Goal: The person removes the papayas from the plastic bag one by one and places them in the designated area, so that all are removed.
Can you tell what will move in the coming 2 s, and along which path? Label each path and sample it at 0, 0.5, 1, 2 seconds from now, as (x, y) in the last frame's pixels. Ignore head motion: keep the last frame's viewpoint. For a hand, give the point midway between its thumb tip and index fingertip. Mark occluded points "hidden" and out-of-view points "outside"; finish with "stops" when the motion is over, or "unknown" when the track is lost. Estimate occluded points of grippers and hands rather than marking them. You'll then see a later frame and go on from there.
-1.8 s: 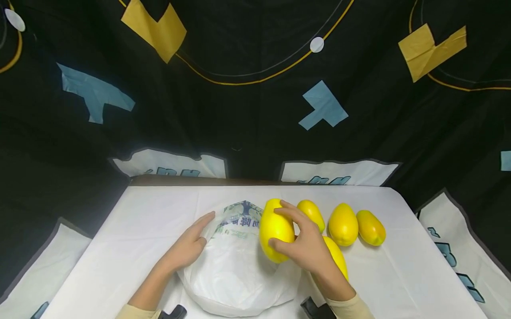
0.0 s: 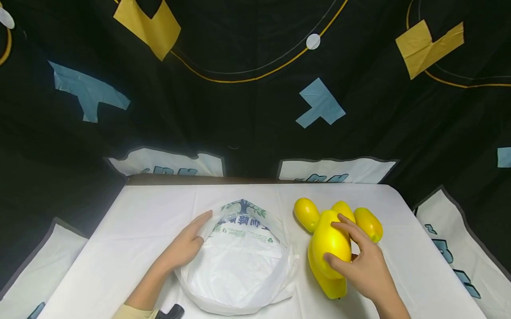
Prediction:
yellow papaya: (331, 245) (348, 251) (367, 264) (366, 277)
right hand: (320, 237) (336, 241) (355, 253) (354, 265)

